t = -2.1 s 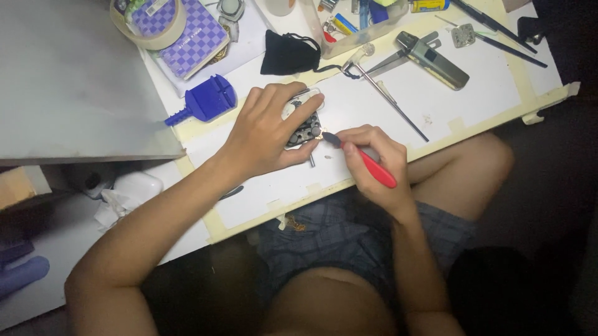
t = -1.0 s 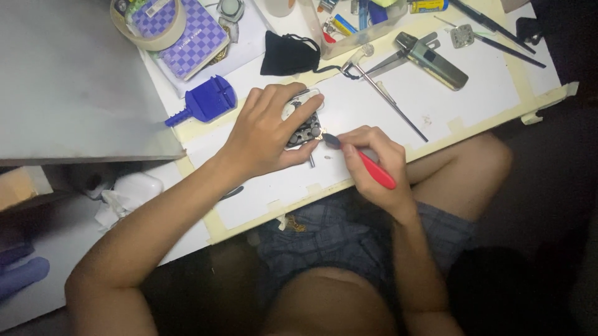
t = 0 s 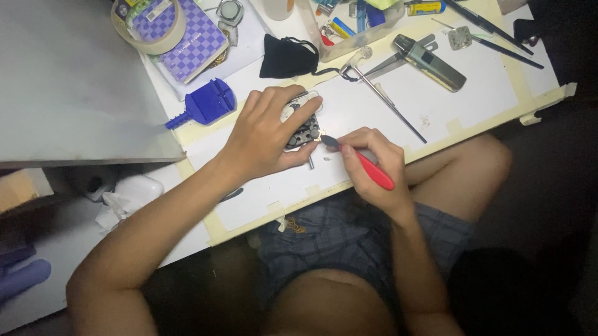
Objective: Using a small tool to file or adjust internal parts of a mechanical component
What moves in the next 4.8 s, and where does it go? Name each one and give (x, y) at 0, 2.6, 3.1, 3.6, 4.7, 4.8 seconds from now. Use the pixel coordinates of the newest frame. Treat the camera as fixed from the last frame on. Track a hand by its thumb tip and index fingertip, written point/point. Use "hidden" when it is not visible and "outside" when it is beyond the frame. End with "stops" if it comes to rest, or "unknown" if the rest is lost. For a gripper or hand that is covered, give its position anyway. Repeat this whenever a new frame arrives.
red-handled case knife: (365, 164) (517, 37) (371, 146) (365, 161) stops
right hand: (345, 145)/(339, 145) outside/(494, 2) (353, 139)/(347, 122) (349, 150)/(343, 134) (351, 150)/(342, 138) (352, 150)/(342, 140)

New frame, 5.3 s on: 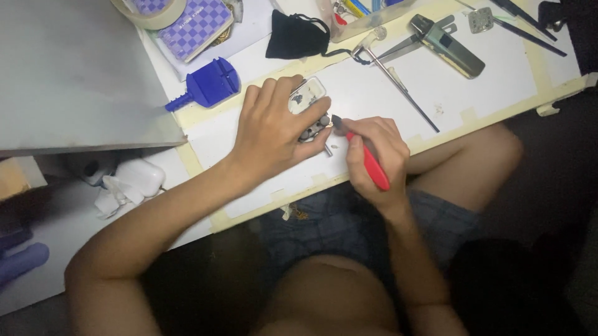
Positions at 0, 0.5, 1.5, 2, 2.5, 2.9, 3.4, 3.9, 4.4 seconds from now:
red-handled case knife: (366, 158) (357, 154) (352, 156) (345, 118) (338, 104) stops
small metal hammer: (395, 81) (395, 81) (395, 81) (395, 81) (395, 81) (395, 81) (395, 81) (390, 76) (362, 139)
flat metal nail file: (413, 47) (413, 47) (413, 47) (413, 47) (413, 47) (413, 47) (420, 63) (428, 68) (428, 68)
left hand: (327, 124)/(324, 97) (324, 126)/(327, 104) (327, 131)/(319, 104) (325, 130)/(321, 103) (321, 129)/(319, 104) stops
right hand: (352, 142)/(343, 124) (346, 138)/(342, 120) (339, 140)/(335, 123) (357, 137)/(331, 83) (407, 97)/(401, 74) (410, 61)/(406, 39) (423, 61)/(429, 54) (405, 92)/(407, 84) (384, 153)/(380, 152)

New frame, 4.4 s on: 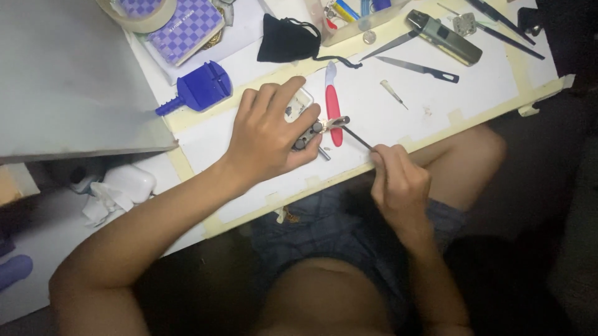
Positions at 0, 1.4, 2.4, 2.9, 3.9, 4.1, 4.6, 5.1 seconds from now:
left hand: (317, 130)/(312, 107) (321, 132)/(315, 110) (321, 131)/(315, 110) (321, 131)/(316, 110) (322, 132)/(317, 110) (321, 131)/(317, 111) (322, 131)/(319, 110) (324, 132)/(326, 110)
right hand: (378, 152)/(375, 152) (365, 152)/(361, 148) (367, 153)/(363, 150) (372, 151)/(368, 147) stops

